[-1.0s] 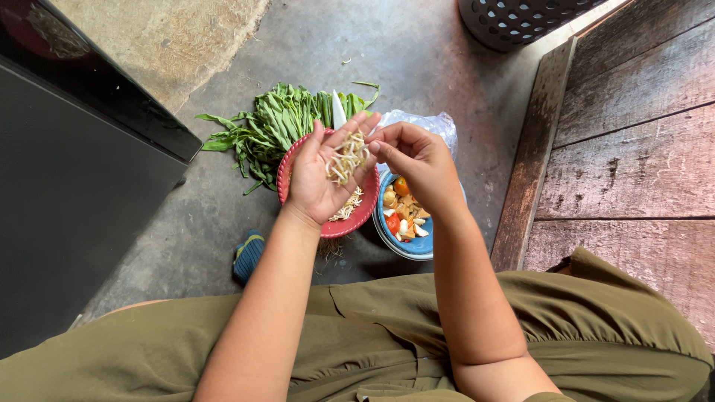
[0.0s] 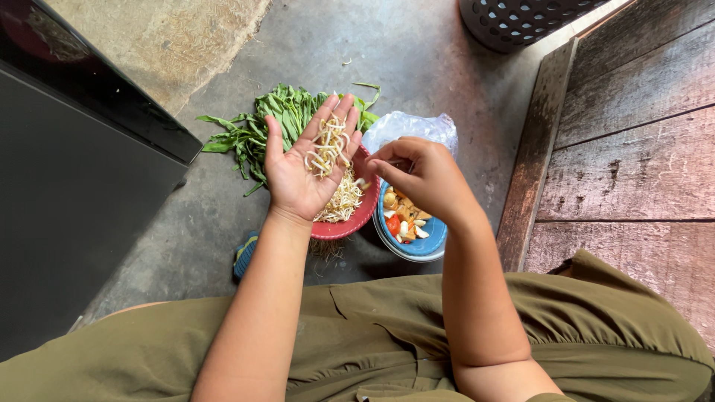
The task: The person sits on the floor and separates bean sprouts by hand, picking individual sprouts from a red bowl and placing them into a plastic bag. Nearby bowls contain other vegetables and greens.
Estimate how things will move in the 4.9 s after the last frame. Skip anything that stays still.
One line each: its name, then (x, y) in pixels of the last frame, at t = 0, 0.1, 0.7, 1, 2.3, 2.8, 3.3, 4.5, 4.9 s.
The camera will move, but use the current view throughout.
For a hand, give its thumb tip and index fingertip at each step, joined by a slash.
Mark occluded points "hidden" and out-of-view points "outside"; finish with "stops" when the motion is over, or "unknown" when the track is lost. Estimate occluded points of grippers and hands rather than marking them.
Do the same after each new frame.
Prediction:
handful of bean sprouts: (328, 146) (329, 146) (349, 153) (349, 154) (344, 148) (350, 151) (330, 146) (350, 157) (345, 152)
left hand: (265, 115)/(335, 96) (264, 115)/(334, 95) (291, 118)/(361, 100) (293, 122)/(363, 102) (276, 114)/(354, 95) (286, 115)/(365, 101) (265, 114)/(340, 94) (291, 114)/(373, 108) (283, 113)/(364, 104)
right hand: (374, 166)/(374, 167) (369, 164)/(373, 160) (364, 151)/(368, 143) (363, 152)/(369, 141) (358, 164)/(367, 148) (372, 152)/(379, 148) (383, 150)/(381, 140) (364, 160)/(369, 151) (371, 153)/(368, 138)

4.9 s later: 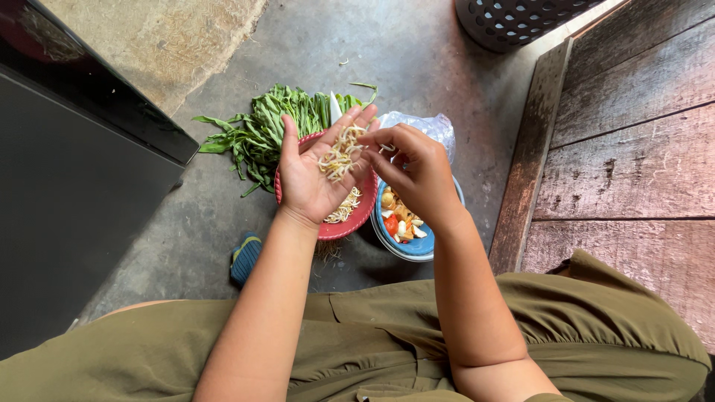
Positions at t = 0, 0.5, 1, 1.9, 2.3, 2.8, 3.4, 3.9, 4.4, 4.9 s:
handful of bean sprouts: (342, 153) (344, 155) (345, 152) (339, 153) (346, 175) (348, 175) (349, 168) (352, 165) (330, 148) (334, 147)
left hand: (279, 114)/(360, 105) (281, 114)/(364, 104) (278, 112)/(360, 101) (276, 111)/(357, 102) (307, 117)/(382, 124) (309, 119)/(382, 127) (306, 116)/(377, 123) (320, 122)/(378, 130) (274, 108)/(343, 99) (272, 112)/(348, 97)
right hand: (368, 154)/(365, 139) (355, 162)/(357, 150) (367, 159)/(371, 153) (365, 165)/(362, 153) (362, 172)/(358, 160) (365, 172)/(366, 162) (366, 155)/(374, 148) (374, 147)/(378, 145) (388, 175)/(393, 167) (360, 156)/(372, 154)

